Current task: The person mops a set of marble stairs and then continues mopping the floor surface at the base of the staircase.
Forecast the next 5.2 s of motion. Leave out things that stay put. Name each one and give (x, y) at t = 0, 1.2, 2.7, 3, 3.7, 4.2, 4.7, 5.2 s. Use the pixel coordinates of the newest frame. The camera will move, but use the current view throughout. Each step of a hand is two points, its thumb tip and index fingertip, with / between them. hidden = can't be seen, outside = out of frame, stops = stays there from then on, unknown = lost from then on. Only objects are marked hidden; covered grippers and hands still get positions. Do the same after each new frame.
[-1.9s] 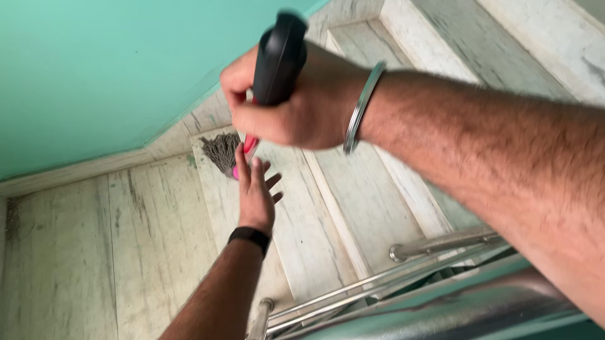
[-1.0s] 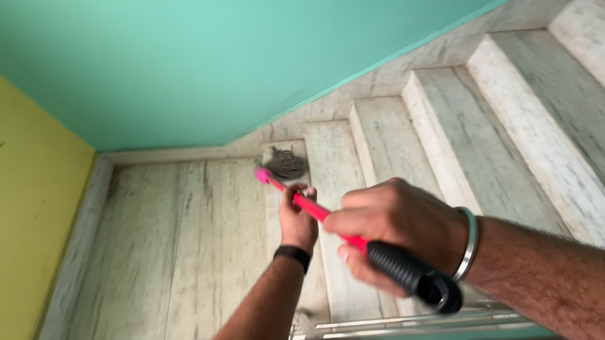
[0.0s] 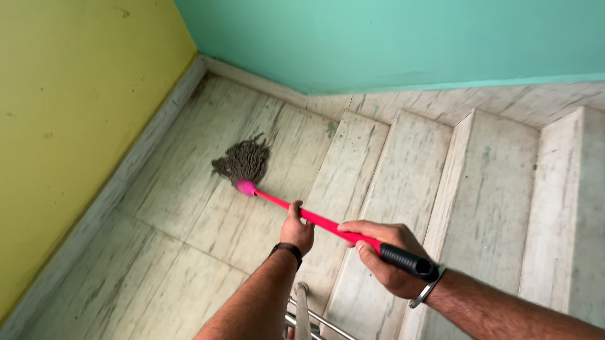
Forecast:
string mop with red handle: (304, 214) (290, 226) (267, 218) (264, 218) (262, 213) (268, 195) (265, 201) (194, 241)
left hand: (311, 222)/(300, 203) (314, 226)/(322, 226) (292, 217)/(296, 216) (284, 217)/(289, 217) (283, 215)/(283, 213) (299, 199)/(280, 201) (309, 187)/(305, 195) (242, 216)/(252, 217)
right hand: (359, 247)/(343, 228) (351, 268)/(337, 247) (320, 254)/(309, 237) (308, 257)/(295, 239) (300, 247)/(291, 230) (319, 226)/(316, 215) (322, 235)/(318, 210) (207, 317)/(211, 276)

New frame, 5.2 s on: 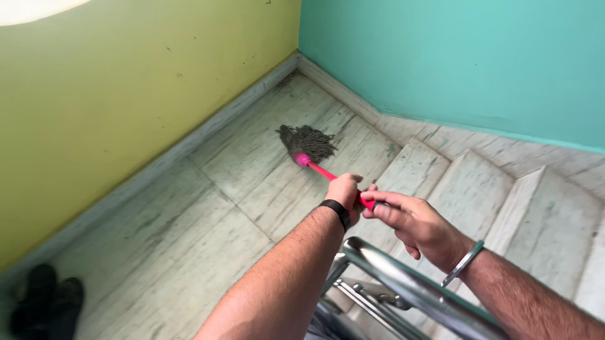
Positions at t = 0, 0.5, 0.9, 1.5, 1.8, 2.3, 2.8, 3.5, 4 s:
string mop with red handle: (331, 177) (307, 190) (234, 164) (178, 140) (194, 110) (271, 87) (283, 94) (223, 97) (250, 97)
left hand: (356, 175)/(358, 181) (322, 192)/(333, 206) (237, 179)/(245, 187) (155, 176)/(162, 177) (178, 145)/(180, 150) (263, 121)/(258, 124) (259, 118)/(260, 125) (202, 129)/(203, 130) (218, 129)/(225, 131)
right hand: (377, 216)/(364, 197) (318, 206)/(314, 219) (228, 184)/(230, 192) (163, 173)/(165, 179) (177, 146)/(181, 148) (254, 116)/(256, 119) (260, 117)/(262, 117) (213, 133)/(215, 134) (237, 130)/(236, 131)

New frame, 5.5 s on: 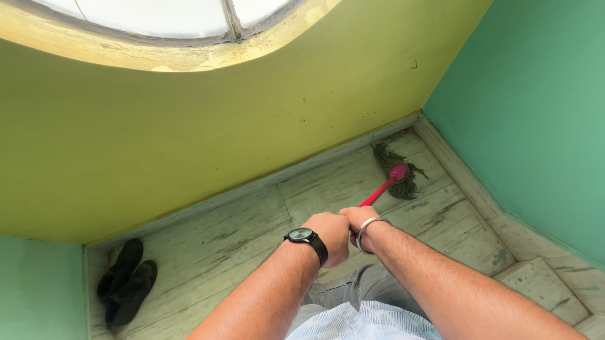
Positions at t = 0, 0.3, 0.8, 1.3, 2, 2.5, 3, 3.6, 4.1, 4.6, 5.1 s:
string mop with red handle: (372, 197) (383, 202) (330, 196) (359, 212) (364, 198) (347, 196) (411, 231) (382, 203) (348, 191) (362, 205) (344, 205)
left hand: (332, 248)/(333, 244) (337, 252)/(341, 246) (277, 255)/(282, 239) (299, 267)/(309, 250) (318, 256)/(318, 242) (317, 269)/(313, 235) (336, 254)/(355, 244) (318, 252)/(326, 240) (351, 194)/(341, 183) (356, 203)/(353, 205) (312, 207)/(317, 207)
right hand: (339, 216)/(344, 218) (346, 219)/(353, 221) (301, 208)/(305, 212) (331, 217)/(338, 225) (339, 212)/(343, 214) (329, 212)/(334, 209) (373, 229)/(378, 235) (349, 211)/(355, 215) (330, 184)/(334, 187) (349, 195)/(350, 198) (324, 198)/(326, 200)

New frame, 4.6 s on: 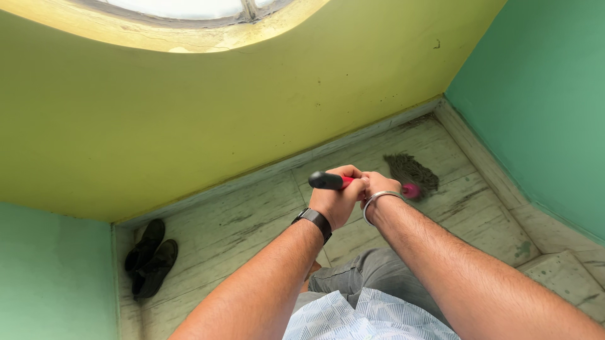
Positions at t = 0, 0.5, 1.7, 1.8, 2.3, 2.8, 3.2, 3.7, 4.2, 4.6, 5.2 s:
string mop with red handle: (373, 186) (355, 186) (354, 178) (336, 179) (297, 164) (339, 186) (335, 188) (290, 185) (320, 175) (323, 177) (253, 209)
left hand: (367, 183)/(364, 185) (322, 186)/(327, 186) (349, 191)/(350, 185) (325, 191)/(329, 184) (295, 189)/(294, 182) (333, 202)/(334, 196) (333, 213)/(335, 208) (302, 221)/(299, 218) (342, 204)/(337, 205) (330, 197)/(331, 194) (265, 241)/(265, 237)
right hand: (361, 177)/(362, 179) (336, 180)/(338, 182) (347, 179)/(350, 182) (328, 181)/(332, 184) (293, 182)/(296, 185) (337, 182)/(338, 184) (328, 190)/(332, 195) (286, 209)/(289, 211) (317, 188)/(321, 191) (318, 178)/(325, 165) (246, 228)/(241, 225)

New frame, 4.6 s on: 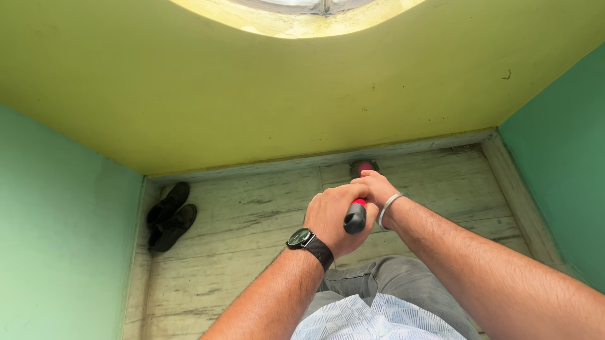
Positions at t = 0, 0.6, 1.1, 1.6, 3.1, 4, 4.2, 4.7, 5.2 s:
string mop with red handle: (362, 187) (287, 200) (294, 209) (359, 204) (305, 210) (352, 208) (334, 205) (321, 203) (357, 210)
left hand: (371, 210)/(371, 208) (297, 236)/(297, 232) (349, 222)/(337, 240) (395, 207)/(382, 226) (354, 240)/(346, 248) (358, 232)/(358, 240) (359, 225)/(356, 228) (372, 230)/(356, 242) (338, 229)/(346, 240)
right hand: (354, 185)/(363, 174) (274, 216)/(269, 211) (305, 230)/(302, 227) (352, 189)/(352, 187) (308, 214)/(306, 198) (336, 208)/(339, 198) (326, 203)/(325, 193) (324, 204)/(319, 194) (336, 209)/(340, 200)

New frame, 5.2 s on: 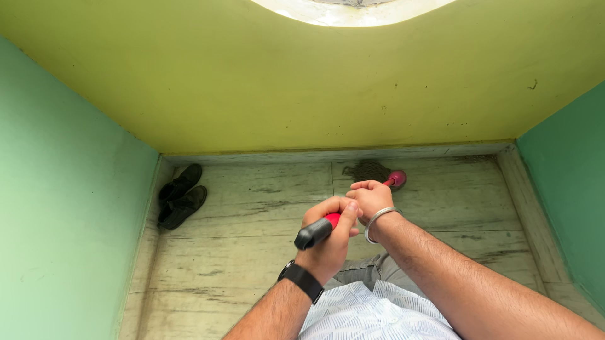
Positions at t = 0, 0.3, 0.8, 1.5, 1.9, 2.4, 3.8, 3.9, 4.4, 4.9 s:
string mop with red handle: (371, 194) (342, 193) (291, 190) (360, 186) (385, 186) (323, 182) (359, 188) (354, 190) (317, 187) (331, 193)
left hand: (354, 204)/(360, 216) (342, 208)/(346, 217) (368, 202)/(355, 213) (393, 193)/(386, 204) (388, 199)/(386, 209) (377, 193)/(371, 205) (356, 187)/(359, 205) (360, 185)/(365, 192) (398, 190)/(382, 209) (352, 181)/(353, 189)
right hand: (348, 194)/(353, 187) (327, 196)/(327, 191) (297, 196)/(288, 185) (351, 178)/(352, 172) (365, 184)/(372, 177) (325, 182)/(322, 176) (347, 181)/(351, 176) (345, 178)/(345, 176) (338, 185)/(326, 183) (344, 170)/(336, 170)

